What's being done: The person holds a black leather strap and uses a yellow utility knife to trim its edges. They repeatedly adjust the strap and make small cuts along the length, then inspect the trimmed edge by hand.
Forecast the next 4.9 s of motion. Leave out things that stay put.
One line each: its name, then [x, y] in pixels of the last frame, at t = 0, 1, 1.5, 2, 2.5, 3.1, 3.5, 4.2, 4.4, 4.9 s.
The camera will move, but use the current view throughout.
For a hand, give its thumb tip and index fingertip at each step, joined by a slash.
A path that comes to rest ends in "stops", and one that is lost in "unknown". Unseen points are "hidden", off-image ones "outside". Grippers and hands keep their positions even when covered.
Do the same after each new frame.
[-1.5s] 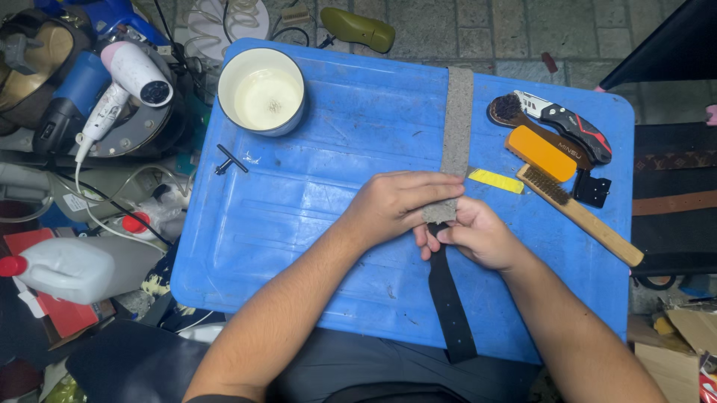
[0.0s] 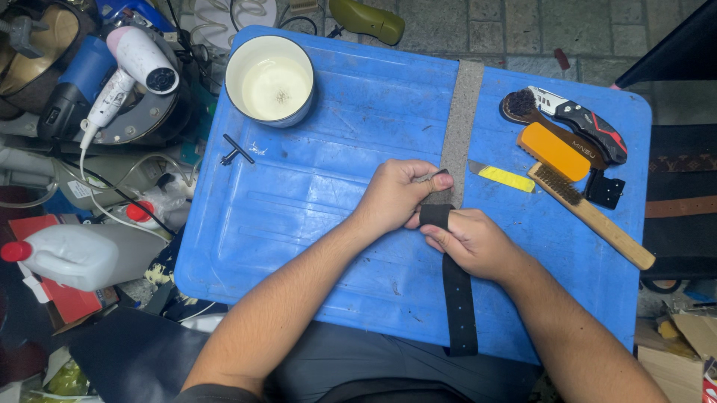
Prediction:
black leather strap with grey backing: [436, 216] [453, 201] [447, 199] [428, 198] [449, 197] [442, 204] [442, 207] [426, 200] [443, 202] [451, 198]
left hand: [448, 180]/[447, 188] [427, 170]/[432, 167] [417, 155]/[424, 152] [420, 151]/[436, 150] [424, 162]/[424, 149] [421, 179]/[433, 174] [443, 187]/[435, 181] [424, 154]/[439, 159] [430, 186]/[457, 173] [439, 182]/[440, 159]
right hand: [424, 233]/[413, 227] [446, 211]/[436, 205] [439, 219]/[442, 186] [430, 218]/[432, 173] [461, 203]/[472, 199] [457, 214]/[440, 202] [447, 217]/[461, 204] [440, 221]/[438, 199] [459, 210]/[439, 182] [458, 201]/[436, 194]

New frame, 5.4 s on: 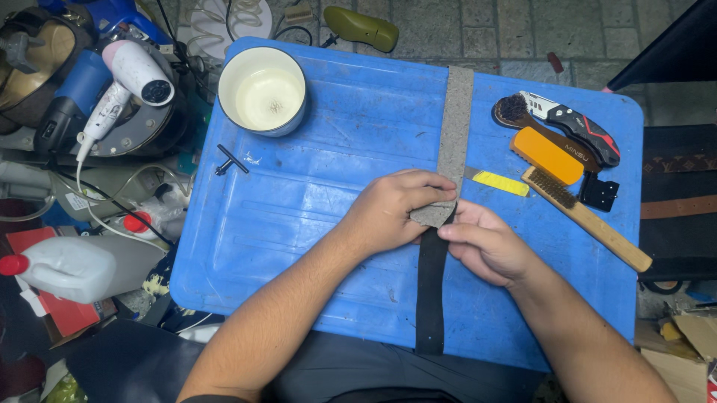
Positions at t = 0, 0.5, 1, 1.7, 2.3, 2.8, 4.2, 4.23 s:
black leather strap with grey backing: [435, 227] [441, 223] [445, 211] [428, 222] [439, 232] [441, 232] [414, 245] [401, 257]
small grey scrap of strap backing: hidden hidden hidden hidden hidden hidden [405, 173] [396, 161]
left hand: [436, 219]/[454, 195] [439, 207]/[453, 189] [442, 193]/[447, 198] [436, 185]/[437, 194] [446, 221]/[455, 199] [437, 213]/[452, 192] [409, 188]/[426, 174] [408, 179]/[423, 171]
right hand: [448, 229]/[427, 214] [442, 212]/[429, 225] [436, 211]/[430, 232] [421, 238]/[408, 243] [432, 244]/[423, 237] [444, 220]/[422, 226] [417, 256]/[401, 256] [412, 269]/[391, 269]

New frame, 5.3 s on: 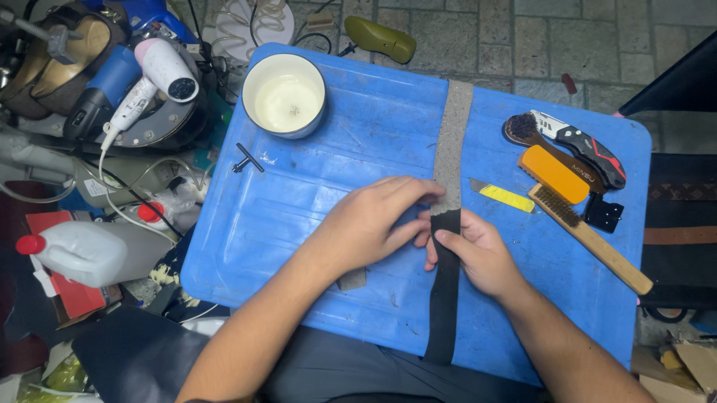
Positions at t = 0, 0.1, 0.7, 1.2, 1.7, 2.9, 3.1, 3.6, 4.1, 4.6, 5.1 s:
black leather strap with grey backing: [446, 221] [452, 218] [455, 215] [446, 227] [460, 214] [447, 222] [440, 228] [450, 217] [443, 218] [440, 221] [469, 203]
left hand: [423, 228]/[436, 192] [438, 220]/[454, 185] [439, 207]/[435, 185] [438, 215]/[432, 207] [452, 207]/[461, 188] [446, 204]/[439, 189] [443, 208]/[432, 192] [455, 201]/[460, 195] [450, 200]/[450, 208] [446, 202]/[449, 207] [405, 253]/[398, 234]
right hand: [441, 232]/[425, 219] [443, 231]/[432, 224] [446, 224]/[436, 233] [442, 243]/[430, 247] [449, 227]/[441, 234] [443, 233]/[445, 248] [441, 243]/[421, 241] [446, 226]/[441, 239] [438, 233]/[441, 245] [438, 238]/[436, 241] [462, 206]/[448, 195]

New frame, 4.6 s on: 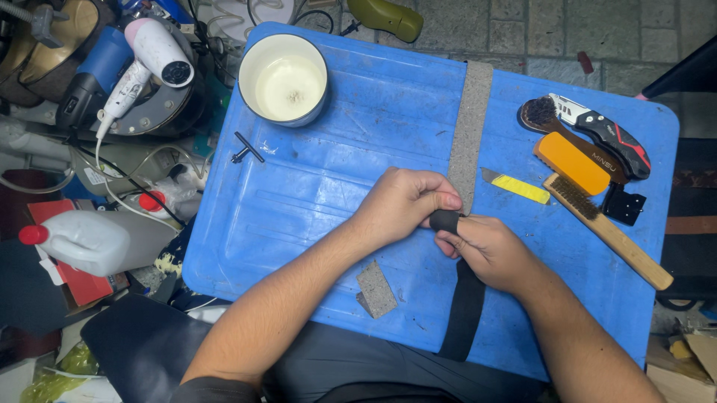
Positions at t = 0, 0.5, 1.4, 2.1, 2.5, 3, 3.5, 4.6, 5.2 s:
black leather strap with grey backing: [445, 221] [476, 200] [507, 236] [485, 248] [484, 240] [477, 229] [455, 239] [445, 225] [440, 223]
left hand: [452, 200]/[455, 205] [408, 256]/[400, 235] [493, 269]/[492, 190] [481, 247]/[494, 219] [479, 239]/[491, 219] [475, 236]/[485, 216] [468, 238]/[483, 219] [450, 211]/[460, 212] [450, 207]/[456, 213]
right hand: [443, 238]/[440, 241] [469, 204]/[454, 192] [503, 230]/[482, 220] [471, 264]/[468, 206] [466, 247]/[462, 214] [463, 220]/[457, 205] [447, 241]/[436, 223] [432, 229]/[430, 252] [431, 232]/[422, 247]

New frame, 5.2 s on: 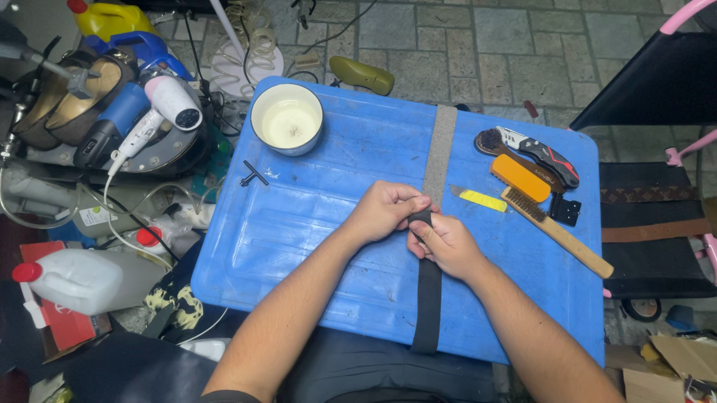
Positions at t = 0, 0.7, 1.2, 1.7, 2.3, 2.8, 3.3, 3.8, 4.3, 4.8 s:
black leather strap with grey backing: [421, 217] [425, 213] [422, 224] [424, 214] [418, 220] [417, 234] [430, 217] [421, 217] [423, 221] [417, 233]
left hand: [428, 202]/[433, 209] [428, 195]/[434, 203] [426, 206]/[429, 199] [428, 199]/[427, 210] [425, 203]/[425, 207] [421, 216]/[429, 208] [425, 205]/[429, 199] [423, 199]/[422, 202] [424, 195]/[421, 202] [419, 215]/[435, 199]
right hand: [415, 224]/[408, 240] [416, 220]/[421, 244] [425, 208]/[410, 222] [416, 221]/[416, 241] [415, 230]/[406, 240] [421, 222]/[405, 220] [422, 220]/[416, 231] [414, 225]/[415, 245] [413, 233]/[400, 233] [418, 223]/[406, 222]

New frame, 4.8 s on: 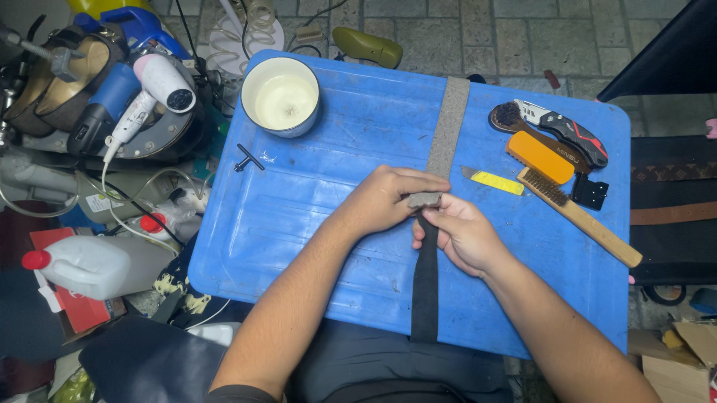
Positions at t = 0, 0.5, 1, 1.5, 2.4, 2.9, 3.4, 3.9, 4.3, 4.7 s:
black leather strap with grey backing: [427, 221] [427, 201] [423, 204] [433, 219] [428, 203] [421, 215] [427, 227] [429, 214] [433, 202] [424, 205]
left hand: [430, 202]/[448, 183] [431, 185]/[439, 187] [432, 180]/[436, 192] [436, 196]/[446, 185] [424, 179]/[431, 182] [417, 160]/[430, 170] [433, 210]/[436, 189] [435, 203]/[432, 184] [435, 187]/[433, 185] [429, 181]/[428, 193]
right hand: [428, 209]/[415, 207] [422, 206]/[417, 225] [421, 215]/[407, 219] [435, 205]/[420, 203] [425, 208]/[411, 210] [422, 225]/[400, 217] [428, 216]/[422, 221] [426, 211]/[412, 208] [431, 204]/[421, 210] [423, 216]/[406, 215]

